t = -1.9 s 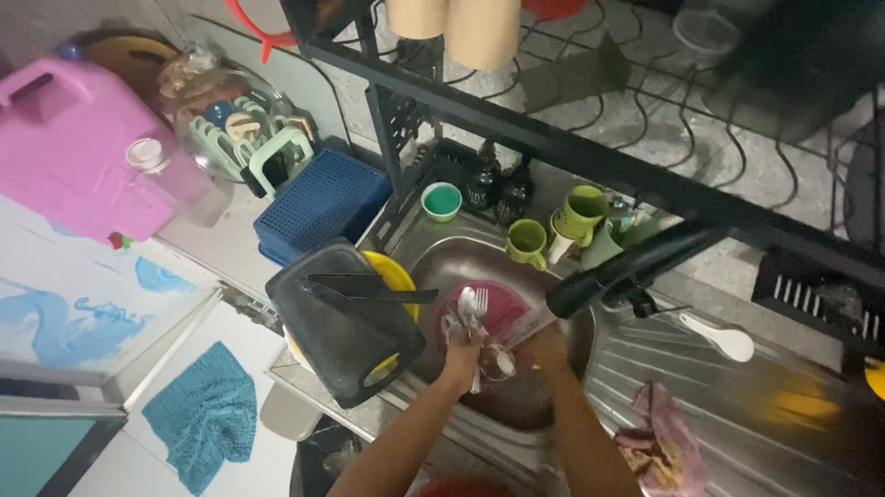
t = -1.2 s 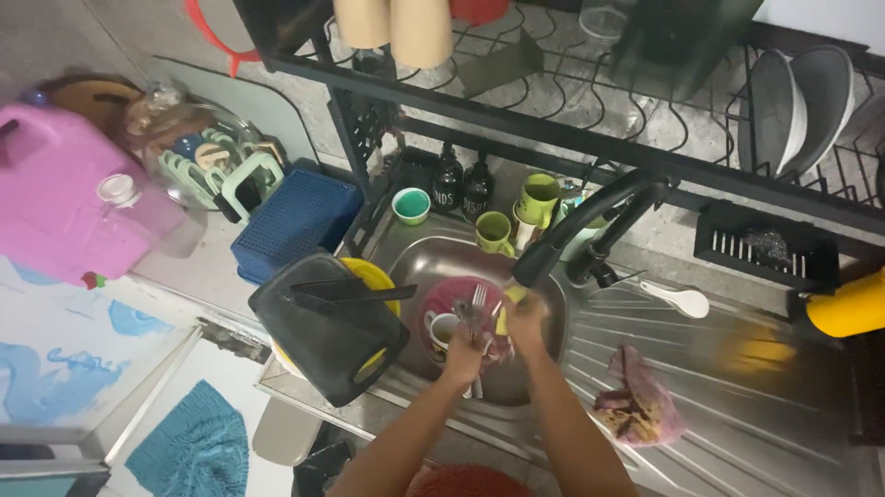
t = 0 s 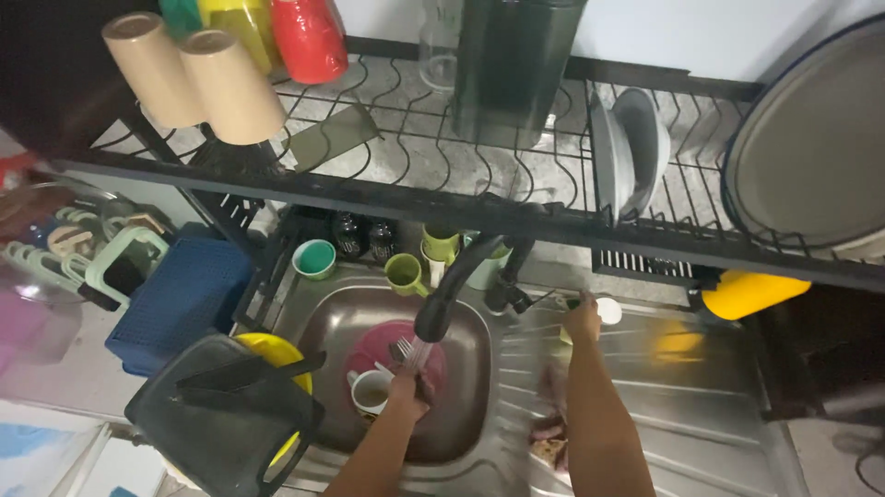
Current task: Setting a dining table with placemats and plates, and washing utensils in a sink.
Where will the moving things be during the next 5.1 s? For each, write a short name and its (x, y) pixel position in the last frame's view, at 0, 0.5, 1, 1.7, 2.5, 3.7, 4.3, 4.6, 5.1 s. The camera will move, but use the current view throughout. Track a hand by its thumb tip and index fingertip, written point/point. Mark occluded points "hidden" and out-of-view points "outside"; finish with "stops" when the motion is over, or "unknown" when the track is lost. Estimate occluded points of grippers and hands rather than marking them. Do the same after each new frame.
bunch of metal cutlery: (408, 362) (415, 366) (388, 369) (396, 366) (411, 395) (414, 361) (417, 371) (408, 378) (396, 375)
white plastic rice paddle: (602, 309) (560, 342) (395, 396) (409, 374) (423, 368) (417, 348) (426, 348) (423, 353) (422, 383)
yellow and green sponge: (568, 324) (538, 364) (413, 391) (426, 337) hidden (459, 358) (613, 241) stops
left hand: (416, 365)/(418, 369) (421, 362)/(425, 372) (403, 371)/(417, 370) (417, 397)/(416, 361) (424, 377)/(426, 390) (416, 354)/(426, 365) (430, 364)/(433, 349) (420, 368)/(424, 370) (406, 368)/(411, 377)
right hand: (567, 306)/(580, 288) (526, 359)/(525, 346) (404, 400)/(400, 367) (411, 334)/(412, 322) (433, 324)/(441, 326) (468, 358)/(479, 332) (580, 266)/(600, 258) (417, 352)/(423, 333) (406, 359)/(411, 347)

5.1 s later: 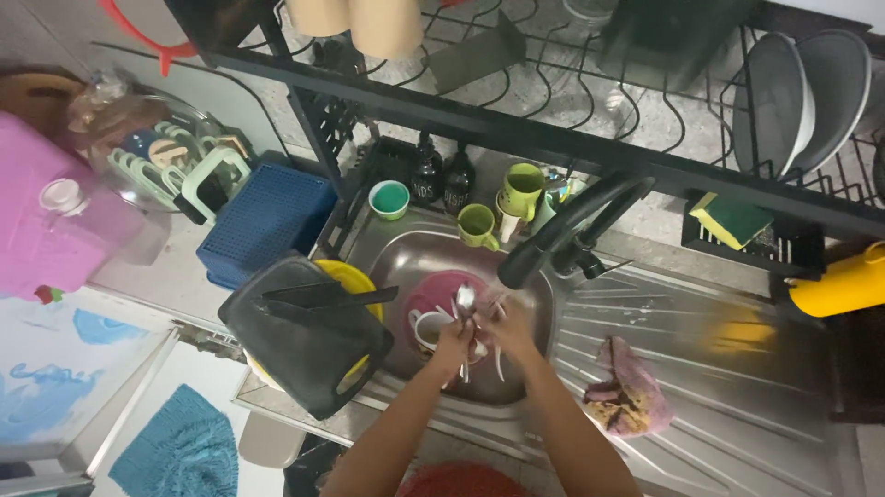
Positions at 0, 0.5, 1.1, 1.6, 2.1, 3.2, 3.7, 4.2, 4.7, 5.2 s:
white plastic rice paddle: (498, 340) (502, 340) (512, 345) (493, 338) (487, 335) (485, 349) (491, 343) (490, 332) (481, 314) (481, 303)
left hand: (474, 323)/(477, 333) (481, 317)/(483, 337) (478, 329)/(473, 326) (473, 339)/(466, 295) (479, 331)/(466, 300) (471, 325)/(469, 337) (477, 330)/(482, 331) (477, 332)/(481, 347) (473, 308)/(474, 318) (485, 304)/(493, 312)
right hand: (479, 314)/(484, 304) (489, 310)/(488, 298) (501, 299)/(503, 296) (497, 302)/(493, 300) (499, 303)/(500, 296) (483, 316)/(483, 314) (486, 312)/(491, 303) (492, 302)/(495, 293) (486, 291)/(489, 297) (479, 285)/(486, 276)

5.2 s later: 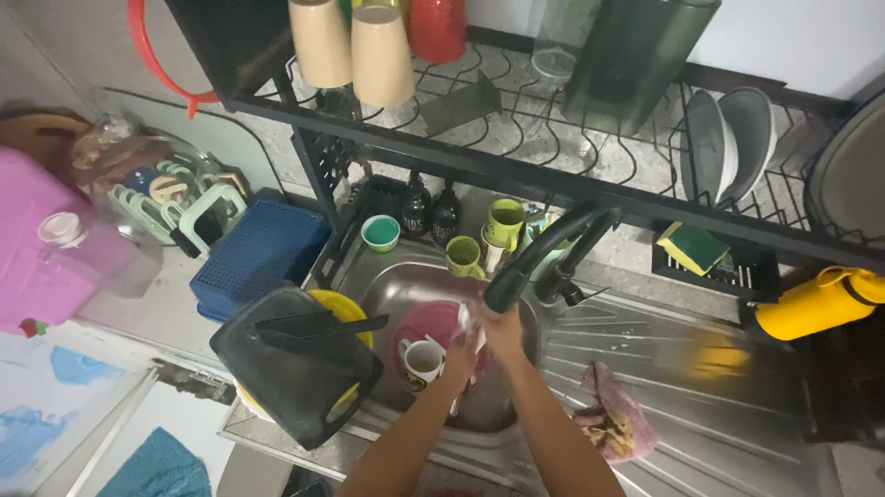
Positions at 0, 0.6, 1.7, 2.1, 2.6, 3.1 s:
white plastic rice paddle: (473, 329) (490, 339) (476, 319) (466, 324) (482, 327) (477, 343)
left hand: (476, 330)/(484, 338) (478, 346)/(481, 348) (481, 327)/(480, 335) (465, 314)/(472, 320) (470, 335)/(471, 337) (465, 348)/(468, 347)
right hand: (471, 309)/(477, 301) (498, 319)/(499, 309) (480, 326)/(473, 326) (539, 317)/(553, 311) (581, 302)/(606, 278) (478, 355)/(481, 344)

